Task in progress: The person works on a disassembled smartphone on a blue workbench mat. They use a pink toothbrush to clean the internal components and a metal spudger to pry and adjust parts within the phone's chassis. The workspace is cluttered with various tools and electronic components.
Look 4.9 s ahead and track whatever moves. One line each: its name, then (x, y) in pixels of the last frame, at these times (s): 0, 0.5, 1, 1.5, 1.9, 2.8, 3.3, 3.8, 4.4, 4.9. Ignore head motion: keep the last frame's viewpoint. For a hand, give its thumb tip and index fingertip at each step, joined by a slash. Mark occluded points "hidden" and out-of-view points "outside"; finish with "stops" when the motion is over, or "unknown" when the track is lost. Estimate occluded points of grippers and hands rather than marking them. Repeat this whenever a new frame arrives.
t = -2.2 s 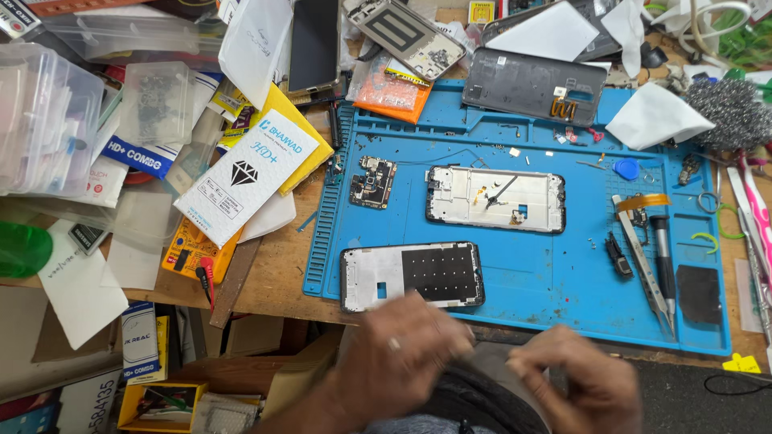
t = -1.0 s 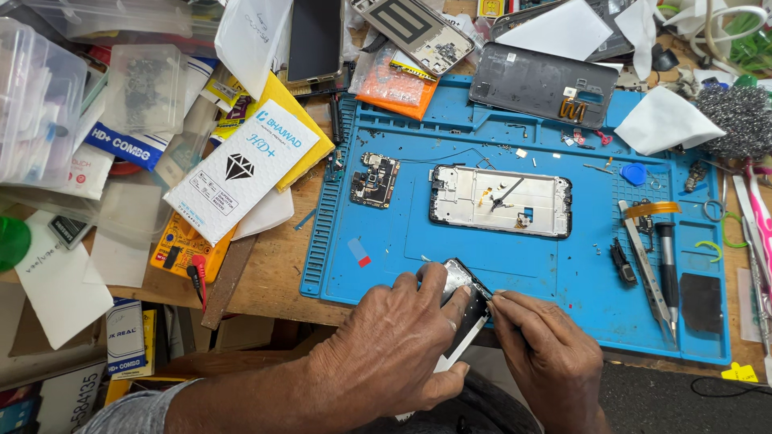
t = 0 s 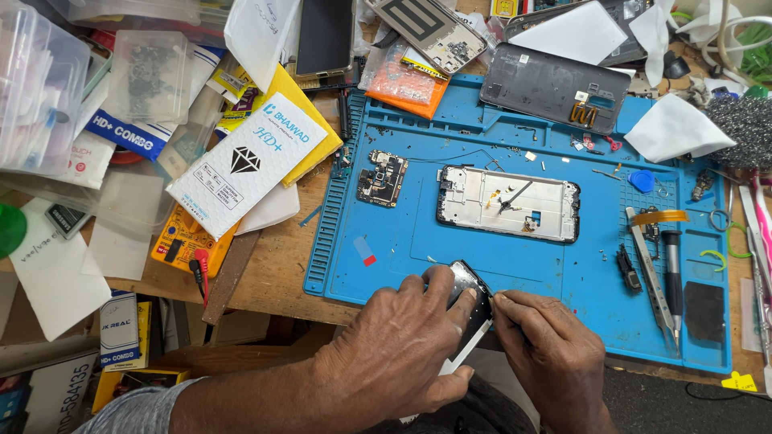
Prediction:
silver phone frame with black dotted pad: (462, 318) (433, 289) (426, 282) (437, 304) stops
small thin metal pry blade: (490, 299) (517, 281) (513, 282) (493, 276) (489, 280) (484, 280) (474, 281) (475, 282) (480, 281) (503, 278)
left hand: (461, 380)/(452, 298) (418, 331)/(455, 281) (410, 329)/(455, 281) (435, 345)/(452, 281) (438, 353)/(447, 287) (442, 351)/(441, 288) (442, 354)/(436, 293) (435, 356)/(425, 303) (434, 355)/(438, 290) (443, 355)/(447, 281)
right hand: (496, 313)/(503, 299) (531, 301)/(530, 285) (529, 299)/(523, 283) (503, 282)/(509, 264) (495, 285)/(502, 268) (490, 286)/(495, 270) (483, 290)/(486, 276) (483, 291)/(486, 279) (490, 284)/(494, 270) (503, 287)/(511, 268)

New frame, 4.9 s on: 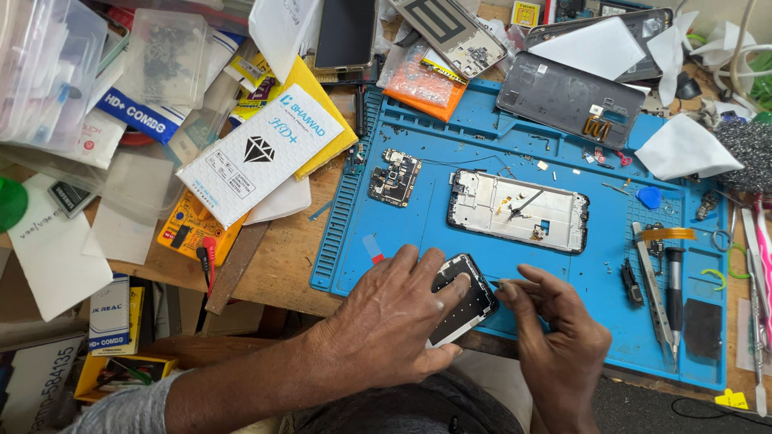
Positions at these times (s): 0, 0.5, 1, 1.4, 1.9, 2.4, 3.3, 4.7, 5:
silver phone frame with black dotted pad: (451, 306) (498, 333) (523, 298) (519, 285) stops
small thin metal pry blade: (511, 283) (572, 292) (526, 304) (505, 308) (465, 284) stops
left hand: (450, 357)/(457, 284) (479, 289)/(471, 240) (484, 325)/(457, 251) (439, 319)/(443, 228) (449, 324)/(455, 237) (447, 323)/(452, 239) stops
right hand: (511, 292)/(520, 275) (587, 310)/(588, 297) (523, 347)/(524, 315) (525, 326)/(521, 304) (479, 303)/(474, 283) stops

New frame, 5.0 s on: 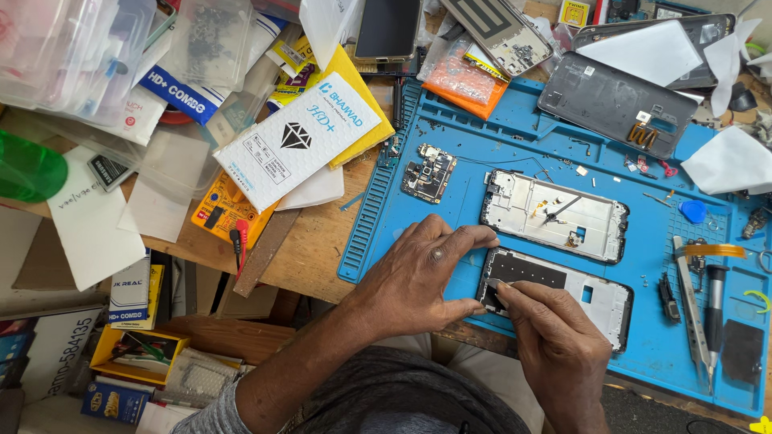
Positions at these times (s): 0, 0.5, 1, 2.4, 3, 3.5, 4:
small thin metal pry blade: (496, 285) (498, 283) (498, 283) (524, 298) (507, 277) (516, 286) (507, 285)
right hand: (508, 303)/(503, 285) (509, 302)/(506, 285) (508, 303)/(504, 286) (539, 318)/(536, 297) (517, 291)/(517, 272) (521, 295)/(522, 283) (509, 289)/(513, 286)

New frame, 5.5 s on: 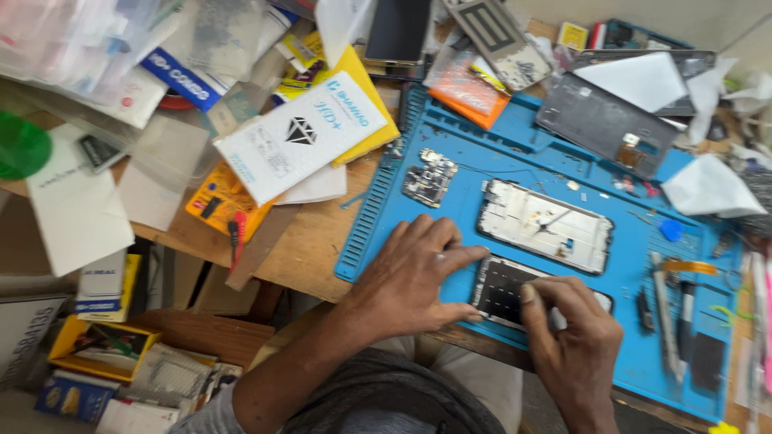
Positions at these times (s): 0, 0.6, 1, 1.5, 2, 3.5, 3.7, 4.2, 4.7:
silver phone frame with black dotted pad: (542, 299) (410, 309) (561, 311) (518, 343) (379, 316) (429, 275) (430, 280) (426, 283) (422, 283)
pink toothbrush: hidden (610, 264) outside (570, 358) (524, 321) (502, 305) (503, 324) stops
left hand: (471, 322)/(481, 252) (340, 343)/(337, 274) (481, 330)/(507, 248) (456, 367)/(510, 270) (369, 280)/(363, 232) (440, 318)/(460, 261) (442, 322)/(461, 266) (439, 327)/(461, 264) (438, 328)/(461, 264)
right hand: (528, 290)/(530, 288) (634, 266)/(633, 249) outside (546, 394)/(572, 305) (499, 326)/(503, 286) (514, 330)/(490, 283) (510, 335)/(486, 286) (506, 331)/(482, 287) (507, 330)/(480, 285)

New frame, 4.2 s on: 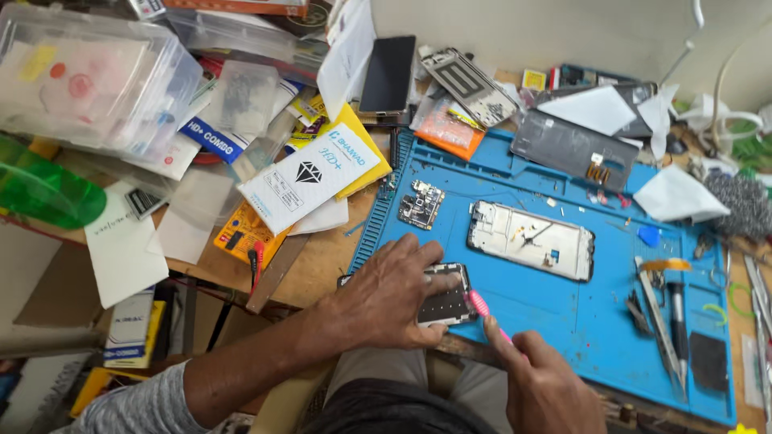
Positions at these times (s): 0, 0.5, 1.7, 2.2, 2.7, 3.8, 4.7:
pink toothbrush: (504, 338) (500, 334) (508, 306) (505, 320) (506, 325) (529, 312) (587, 323)
left hand: (440, 336)/(457, 278) (438, 336)/(456, 277) (432, 322)/(448, 270) stops
right hand: (509, 345)/(482, 302) (510, 343)/(479, 300) (504, 326)/(482, 285) (504, 332)/(479, 293) (511, 342)/(488, 302) (531, 343)/(503, 308) (585, 345)/(574, 309)

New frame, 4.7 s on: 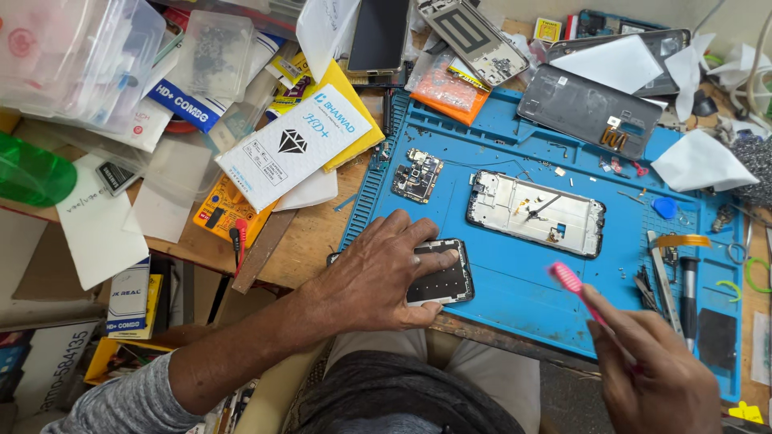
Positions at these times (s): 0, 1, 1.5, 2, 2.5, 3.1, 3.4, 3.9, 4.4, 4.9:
silver phone frame with black dotted pad: (420, 275) (429, 271) (427, 271) (425, 270) (428, 271) (439, 275) (468, 275) (473, 279) (482, 278) (439, 279)
pink toothbrush: (603, 321) hidden hidden hidden hidden outside stops
small thin metal pry blade: hidden hidden (641, 305) (647, 293) (647, 293) (647, 293) (652, 282) (655, 301) (664, 315) (502, 375)
left hand: (432, 311)/(451, 256) (437, 304)/(453, 249) (439, 305)/(452, 251) (437, 303)/(451, 250) (437, 302)/(452, 250) (453, 307)/(465, 251) (477, 309)/(492, 251) (485, 313)/(497, 253) (489, 313)/(500, 253) (500, 358)/(491, 346)
right hand: (594, 330)/(585, 293) (662, 334)/(669, 323) (668, 326)/(670, 311) (663, 333)/(677, 317) (683, 321)/(690, 310) (712, 323)/(713, 306) (668, 289)/(680, 280) (680, 295)/(685, 286) (685, 312)/(690, 291) (510, 367)/(513, 355)

